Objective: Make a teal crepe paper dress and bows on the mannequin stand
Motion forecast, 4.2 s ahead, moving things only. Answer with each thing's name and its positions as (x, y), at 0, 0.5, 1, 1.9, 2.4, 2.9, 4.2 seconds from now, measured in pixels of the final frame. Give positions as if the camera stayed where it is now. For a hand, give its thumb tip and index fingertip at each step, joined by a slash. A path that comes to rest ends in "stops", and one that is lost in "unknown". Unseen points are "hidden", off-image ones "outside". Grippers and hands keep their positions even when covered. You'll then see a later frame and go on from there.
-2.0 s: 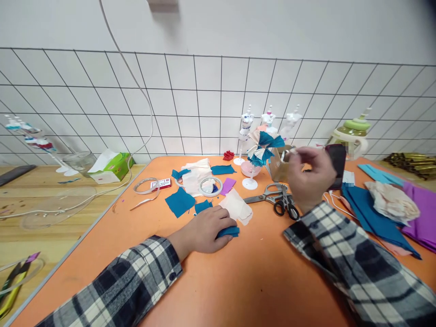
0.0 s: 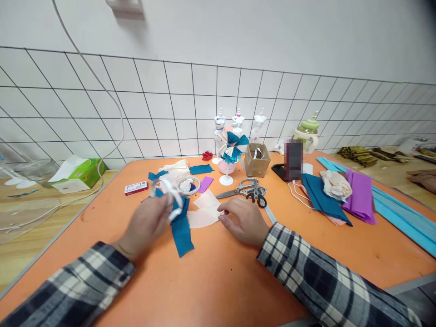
white tape roll: (168, 197) (194, 213) (194, 214) (198, 213) (198, 212) (194, 212) (202, 217)
left hand: (168, 208)/(173, 199) (204, 231)/(204, 204) (199, 233)/(208, 217) (197, 233)/(211, 219) (204, 236)/(212, 222) (199, 228)/(205, 223) (207, 229)/(206, 235)
right hand: (221, 216)/(218, 213) (211, 231)/(211, 231) (219, 223)/(213, 214) (220, 222)/(219, 225) (219, 220)/(226, 233) (223, 213)/(214, 202) (214, 227)/(211, 215)

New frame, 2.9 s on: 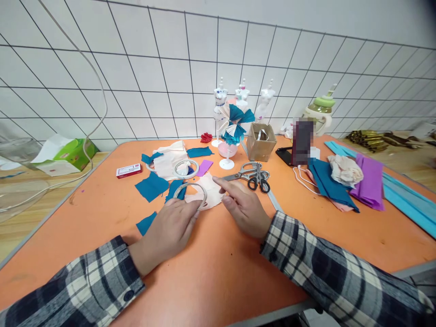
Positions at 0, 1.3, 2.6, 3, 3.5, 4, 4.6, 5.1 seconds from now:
white tape roll: (190, 196) (198, 202) (128, 164) (144, 169) (147, 171) stops
left hand: (196, 214)/(203, 208) (204, 215)/(204, 220) (138, 170)/(145, 167) (157, 179)/(155, 184) (158, 180)/(155, 185) stops
right hand: (223, 198)/(212, 186) (212, 213)/(209, 200) (238, 179)/(233, 173) (237, 176)/(234, 171) (237, 179)/(235, 179) (238, 180)/(235, 178) (239, 183)/(232, 174) (238, 185)/(236, 181)

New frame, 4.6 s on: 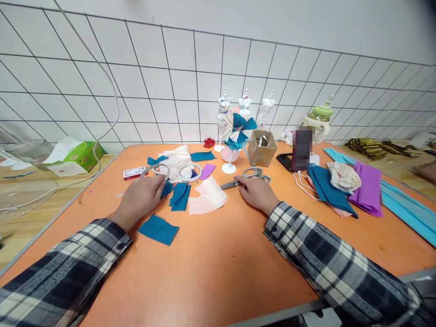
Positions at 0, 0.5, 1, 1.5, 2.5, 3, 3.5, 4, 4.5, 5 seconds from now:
white tape roll: (155, 174) (156, 174) (156, 175) (156, 175) (156, 176) (156, 176) (156, 175) (137, 171) (138, 175) (131, 177)
cream crepe paper piece: (202, 205) (202, 205) (202, 205) (202, 205) (202, 205) (202, 205) (202, 205) (202, 205) (200, 208) (203, 223)
left hand: (165, 182)/(163, 186) (165, 183)/(162, 187) (166, 183)/(163, 187) (166, 183)/(163, 185) (166, 184)/(164, 187) (166, 185)/(164, 187) (166, 184)/(164, 187) (152, 178)/(150, 181) (147, 186)/(149, 181) (137, 178)/(135, 178)
right hand: (241, 186)/(235, 178) (240, 189)/(238, 185) (238, 188)/(235, 186) (238, 188)/(234, 184) (247, 179)/(245, 169) (247, 181)/(249, 182) (249, 181)/(248, 181) (244, 182)/(240, 177) (213, 234)/(208, 222) (217, 228)/(213, 223)

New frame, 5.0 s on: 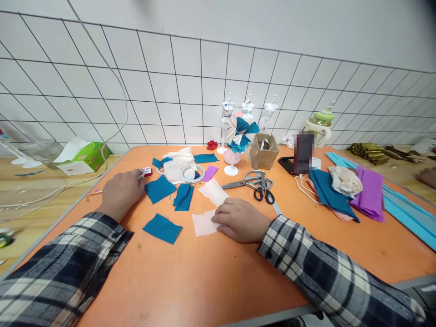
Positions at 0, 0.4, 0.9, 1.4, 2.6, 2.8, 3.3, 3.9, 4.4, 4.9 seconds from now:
teal crepe paper piece: (162, 228) (165, 235) (207, 230) (212, 221) (213, 234) (211, 236) (202, 242) (212, 222) (212, 218) (211, 216)
cream crepe paper piece: (206, 223) (212, 199) (219, 199) stops
left hand: (143, 178)/(140, 178) (166, 220)/(161, 223) (204, 221)/(194, 227) (207, 233)/(205, 232) (209, 223)/(199, 231) (209, 226)/(200, 234) (208, 221)/(207, 227) (211, 232)/(211, 232) (206, 226)/(209, 227) (205, 227)/(207, 231)
right hand: (219, 228)/(215, 224) (221, 218)/(217, 201) (215, 220)/(217, 218) (219, 232)/(219, 228) (218, 213)/(217, 218) (214, 236)/(208, 208) (222, 226)/(208, 221) (216, 232)/(217, 225) (217, 227)/(220, 227) (217, 225)/(219, 226)

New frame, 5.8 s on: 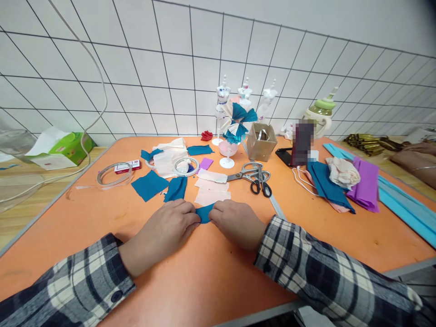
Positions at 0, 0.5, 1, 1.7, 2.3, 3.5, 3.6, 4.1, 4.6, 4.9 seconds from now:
cream crepe paper piece: (212, 196) (212, 196) (212, 196) (212, 196) (212, 196) (207, 207) (207, 207) (206, 212) (207, 215) (207, 215)

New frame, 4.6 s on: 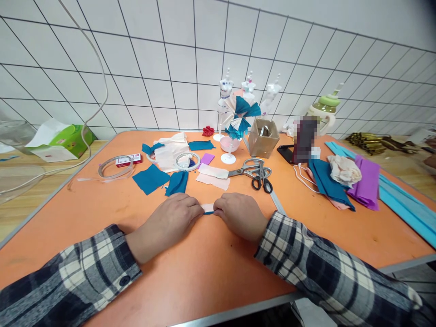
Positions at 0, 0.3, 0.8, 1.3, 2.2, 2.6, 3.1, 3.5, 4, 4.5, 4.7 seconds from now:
teal crepe paper piece: (208, 213) (208, 213) (209, 213) (203, 217) (214, 211) (215, 210) (207, 194) (207, 193) (207, 189) (210, 191) (211, 190)
cream crepe paper piece: (208, 208) (209, 208) (209, 210) (206, 212) (213, 203) (214, 201) (208, 188) (207, 188) (205, 184) (208, 186) (209, 185)
left hand: (199, 214)/(202, 216) (199, 213)/(205, 213) (199, 213)/(203, 215) (209, 218)/(208, 212) (196, 207)/(204, 208) (199, 210)/(201, 211) (199, 200)/(195, 207) (200, 201)/(194, 209) (204, 198)/(199, 206) (205, 200)/(200, 208) (207, 200)/(202, 209)
right hand: (215, 210)/(218, 214) (216, 210)/(219, 214) (215, 211)/(218, 212) (211, 214)/(213, 212) (214, 203)/(211, 197) (210, 215)/(206, 187) (252, 171)/(252, 171) (253, 173)/(254, 176) (201, 207)/(203, 212) (204, 201)/(208, 205) (204, 202)/(209, 205)

